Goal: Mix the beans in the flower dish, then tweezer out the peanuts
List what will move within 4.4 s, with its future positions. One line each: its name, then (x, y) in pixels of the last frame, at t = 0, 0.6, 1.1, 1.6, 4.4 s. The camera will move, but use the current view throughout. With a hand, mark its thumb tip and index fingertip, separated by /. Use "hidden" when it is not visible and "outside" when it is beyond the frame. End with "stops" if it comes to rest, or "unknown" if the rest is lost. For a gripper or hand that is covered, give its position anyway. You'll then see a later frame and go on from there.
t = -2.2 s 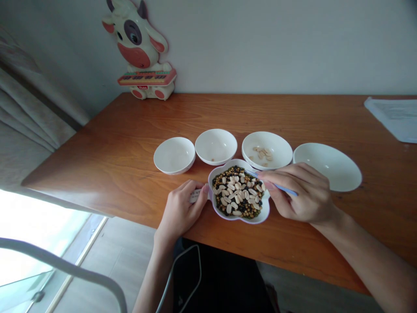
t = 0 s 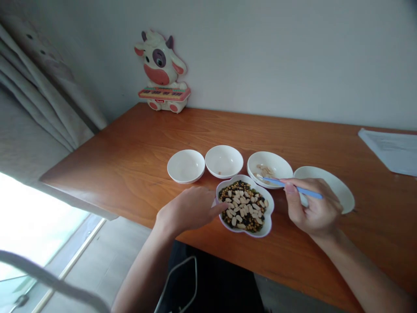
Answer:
blue tweezers: (292, 187) (295, 183) (289, 174) (263, 171) (242, 202)
left hand: (230, 203)/(213, 215) (222, 198)/(215, 213) (223, 199)/(213, 214) (222, 199)/(215, 211) (216, 196)/(213, 209)
right hand: (285, 186)/(280, 182) (287, 183)/(283, 178) (285, 173)/(280, 171) (255, 170)/(271, 177) (238, 206)/(250, 214)

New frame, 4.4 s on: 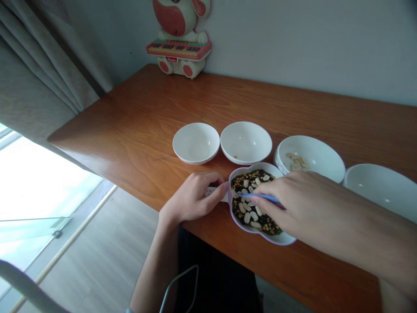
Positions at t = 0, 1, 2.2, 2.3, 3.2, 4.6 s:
blue tweezers: (262, 197) (375, 177) (269, 193) (266, 193) (258, 192) (346, 176)
pale peanut: (237, 195) (314, 170) hidden hidden hidden hidden
pale peanut: hidden hidden (245, 191) (245, 191) (243, 191) (299, 171)
right hand: (256, 201)/(270, 213) (352, 172)/(355, 177) (272, 196)/(280, 211) (270, 194)/(277, 208) (275, 197)/(271, 207) (334, 173)/(341, 186)

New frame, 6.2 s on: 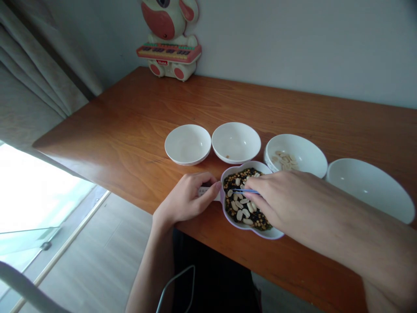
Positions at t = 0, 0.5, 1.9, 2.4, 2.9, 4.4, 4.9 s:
blue tweezers: (248, 191) (247, 191) (245, 191) (277, 178) (324, 167) (277, 177) (271, 177)
pale peanut: (229, 193) (229, 193) (229, 192) (249, 178) (286, 164) hidden hidden
right hand: (251, 195)/(261, 199) (252, 192)/(262, 198) (253, 192)/(261, 201) (273, 179)/(284, 190) (322, 165)/(325, 180) (272, 174)/(290, 184) (270, 175)/(288, 188)

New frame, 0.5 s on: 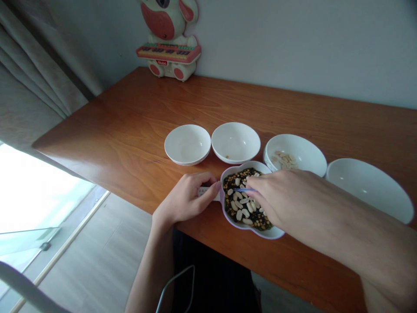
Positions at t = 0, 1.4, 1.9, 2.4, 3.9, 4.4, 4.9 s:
blue tweezers: (247, 190) (245, 191) (277, 178) (323, 167) (276, 177) (270, 177) hidden
pale peanut: (230, 192) (229, 192) (249, 178) (285, 163) hidden hidden hidden
right hand: (252, 192)/(261, 198) (252, 192)/(261, 201) (273, 179)/(283, 190) (322, 165)/(325, 180) (272, 174)/(289, 183) (269, 175)/(288, 188) unknown

